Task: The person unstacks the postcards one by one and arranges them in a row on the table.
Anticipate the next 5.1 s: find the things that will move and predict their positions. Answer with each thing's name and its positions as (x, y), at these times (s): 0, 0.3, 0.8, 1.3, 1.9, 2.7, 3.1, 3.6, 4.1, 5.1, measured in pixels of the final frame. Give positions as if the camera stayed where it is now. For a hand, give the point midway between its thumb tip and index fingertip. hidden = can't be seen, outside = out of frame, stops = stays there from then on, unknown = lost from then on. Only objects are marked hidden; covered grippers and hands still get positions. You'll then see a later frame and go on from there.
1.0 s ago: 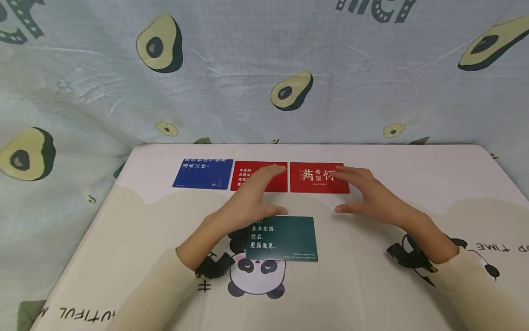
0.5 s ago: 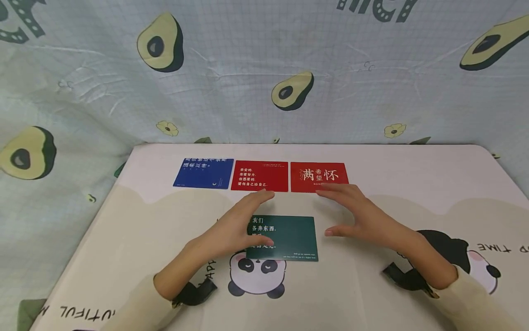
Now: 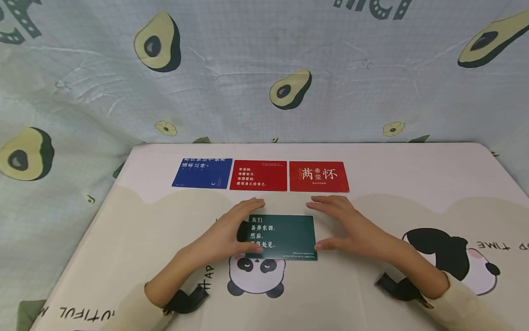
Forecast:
dark green postcard with white text: (282, 237) (282, 237) (281, 237) (281, 237) (281, 236) (284, 228) (296, 217) (322, 199) (342, 190) (378, 175)
left hand: (260, 226) (258, 226) (256, 228) (256, 228) (259, 231) (263, 230) (274, 223) (295, 202) (315, 192) (347, 175)
right hand: (307, 226) (303, 232) (302, 236) (301, 237) (301, 236) (301, 237) (316, 226) (342, 208) (363, 200) (396, 180)

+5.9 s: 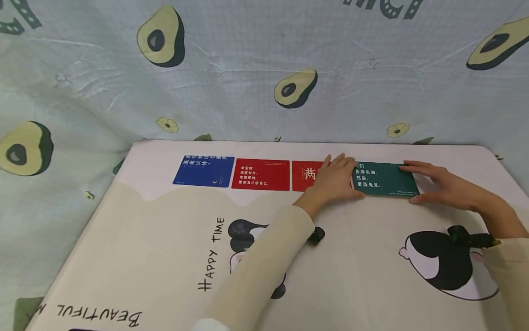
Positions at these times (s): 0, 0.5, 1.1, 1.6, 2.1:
right hand: (400, 185) (400, 185) (400, 184) (400, 183) (408, 176)

